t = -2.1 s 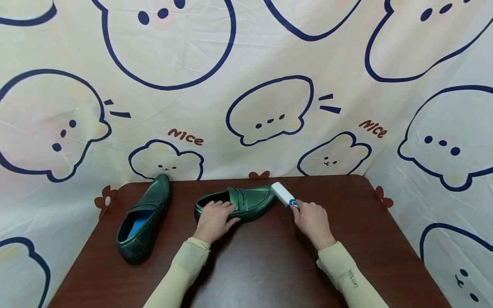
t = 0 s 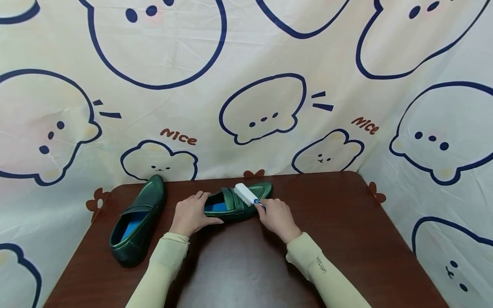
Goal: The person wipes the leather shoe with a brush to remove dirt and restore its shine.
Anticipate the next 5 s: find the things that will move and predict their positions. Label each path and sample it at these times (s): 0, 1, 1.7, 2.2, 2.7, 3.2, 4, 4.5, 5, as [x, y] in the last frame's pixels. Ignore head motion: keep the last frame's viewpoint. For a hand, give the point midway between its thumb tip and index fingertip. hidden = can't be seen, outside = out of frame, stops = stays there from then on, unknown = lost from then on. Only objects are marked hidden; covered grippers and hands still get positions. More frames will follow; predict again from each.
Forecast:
white and blue shoe brush: [250, 198] [257, 198] [262, 195] [265, 195] [275, 189] [274, 190] [252, 188] [249, 191] [242, 187]
left hand: [212, 208] [212, 210] [212, 209] [213, 210] [211, 209] [204, 210] [210, 208] [212, 199] [205, 194]
right hand: [252, 207] [258, 206] [265, 204] [267, 203] [275, 198] [275, 199] [254, 201] [251, 204] [244, 200]

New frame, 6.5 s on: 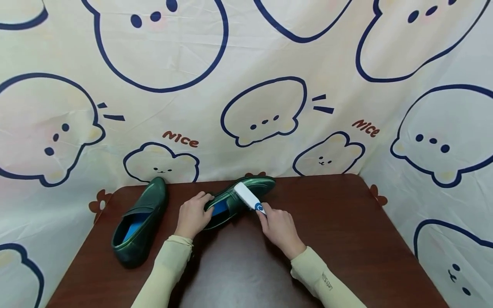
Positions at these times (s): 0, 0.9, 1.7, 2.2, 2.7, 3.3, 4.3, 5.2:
green leather loafer: [233, 202] [233, 198] [233, 198] [234, 205] [234, 208] [233, 210] [237, 193] [233, 196]
white and blue shoe brush: [252, 200] [253, 193] [278, 188] [269, 190] [267, 191] [259, 195] [238, 207] [241, 200]
left hand: [209, 203] [208, 197] [209, 201] [211, 214] unknown
right hand: [254, 211] [257, 203] [278, 198] [271, 199] [269, 202] [262, 206] [242, 218] [241, 212]

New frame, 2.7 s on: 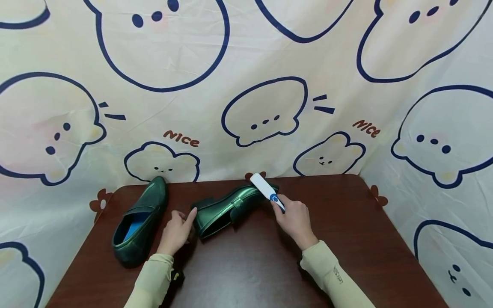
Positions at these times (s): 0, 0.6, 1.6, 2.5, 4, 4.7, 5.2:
green leather loafer: [234, 207] [234, 210] [237, 193] [233, 196] stops
white and blue shoe brush: [267, 191] [260, 195] [239, 207] [241, 200] [229, 210] [247, 196] [239, 204]
right hand: [269, 201] [263, 206] [242, 218] [242, 212] [234, 217] [250, 205] [243, 214]

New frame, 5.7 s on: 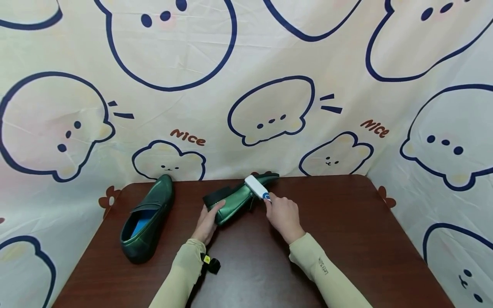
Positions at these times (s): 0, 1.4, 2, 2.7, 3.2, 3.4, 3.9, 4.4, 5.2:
white and blue shoe brush: [260, 191] [246, 204] [264, 191] [248, 194] [271, 186] [272, 185] [253, 194] [274, 186] [258, 192]
right hand: [261, 201] [250, 211] [266, 200] [250, 203] [271, 194] [272, 195] [257, 203] [274, 195] [260, 200]

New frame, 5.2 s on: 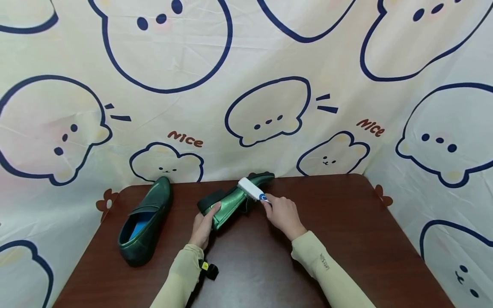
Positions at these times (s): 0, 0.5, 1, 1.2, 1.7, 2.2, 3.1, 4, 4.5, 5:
white and blue shoe brush: [256, 192] [264, 188] [263, 188] [261, 187] [249, 188] [267, 184] [268, 184] [268, 184] [252, 187] [268, 186]
left hand: [214, 205] [213, 205] [210, 203] [224, 202] [218, 197] stops
right hand: [258, 200] [266, 196] [265, 197] [263, 196] [253, 198] [267, 194] [268, 194] [267, 196] [255, 198] [267, 196]

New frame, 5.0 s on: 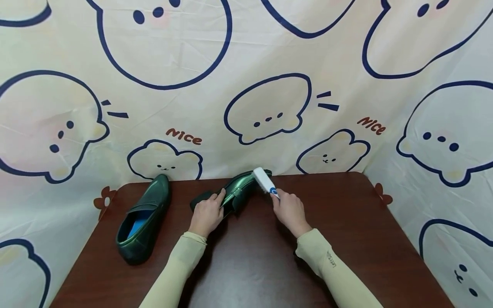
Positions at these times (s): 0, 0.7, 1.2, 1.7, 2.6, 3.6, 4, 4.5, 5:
white and blue shoe brush: [267, 184] [263, 183] [276, 179] [271, 182] [270, 182] [279, 182] [294, 183] [302, 191] [304, 194]
right hand: [267, 194] [265, 193] [273, 191] [271, 195] [269, 194] [279, 194] [294, 196] [303, 203] [303, 205]

